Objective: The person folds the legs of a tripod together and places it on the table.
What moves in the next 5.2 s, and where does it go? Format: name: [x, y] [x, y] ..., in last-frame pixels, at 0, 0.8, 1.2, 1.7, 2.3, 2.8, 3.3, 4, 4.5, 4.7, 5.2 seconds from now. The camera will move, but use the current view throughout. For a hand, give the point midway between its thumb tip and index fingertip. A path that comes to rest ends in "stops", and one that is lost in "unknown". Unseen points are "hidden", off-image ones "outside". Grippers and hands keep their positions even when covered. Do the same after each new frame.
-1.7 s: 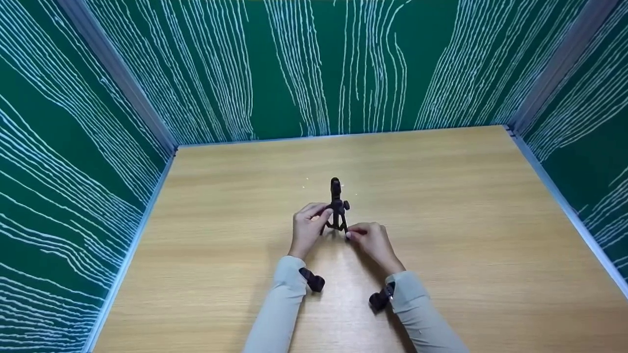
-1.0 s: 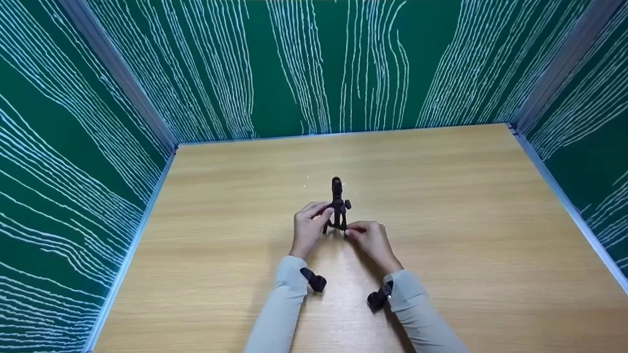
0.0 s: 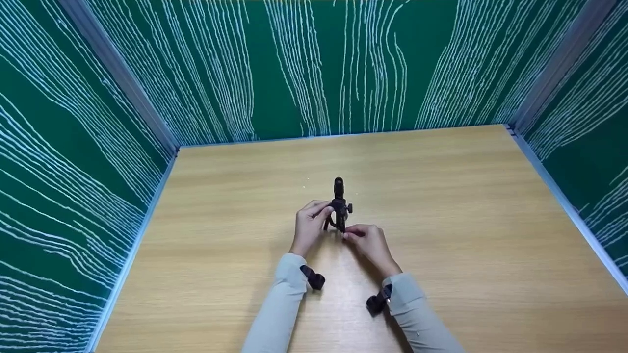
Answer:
right hand: [356, 231] [351, 233] [348, 233] [346, 231] [350, 228] [367, 219] [372, 214] [367, 214] [367, 218] [367, 220] [364, 224]

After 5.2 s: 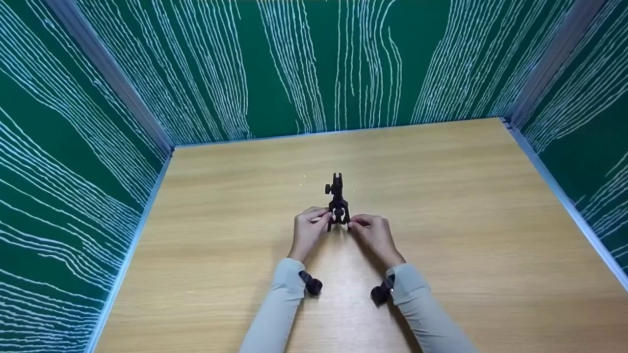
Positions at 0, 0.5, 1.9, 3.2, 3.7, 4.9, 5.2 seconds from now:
left hand: [344, 209] [344, 210] [342, 209] [345, 209] [344, 215] [351, 221] [352, 221]
right hand: [362, 220] [362, 220] [358, 225] [350, 230] [357, 225] [365, 217] [365, 217]

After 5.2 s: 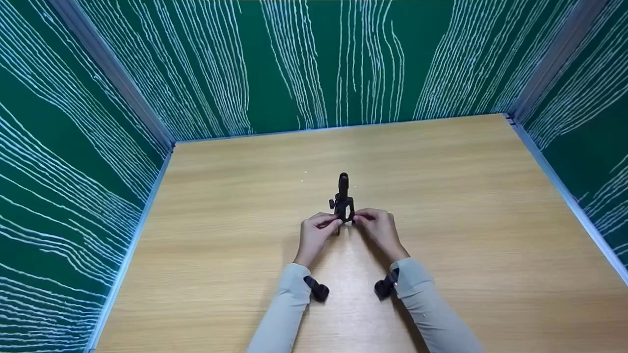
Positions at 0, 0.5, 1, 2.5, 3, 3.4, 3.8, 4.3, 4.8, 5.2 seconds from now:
left hand: [353, 217] [352, 217] [352, 217] [347, 186] [357, 176] [361, 174] [361, 175] [360, 175] [363, 176] [357, 173]

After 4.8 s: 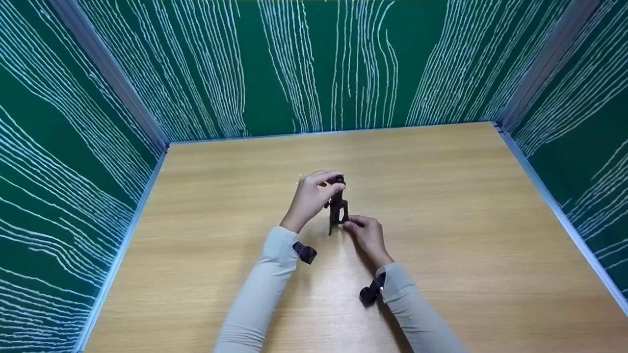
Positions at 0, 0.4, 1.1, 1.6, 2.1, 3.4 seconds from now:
left hand: [357, 178] [351, 175] [336, 167] [325, 174] [324, 181] [320, 199]
right hand: [357, 219] [362, 216] [376, 203] [380, 196] stops

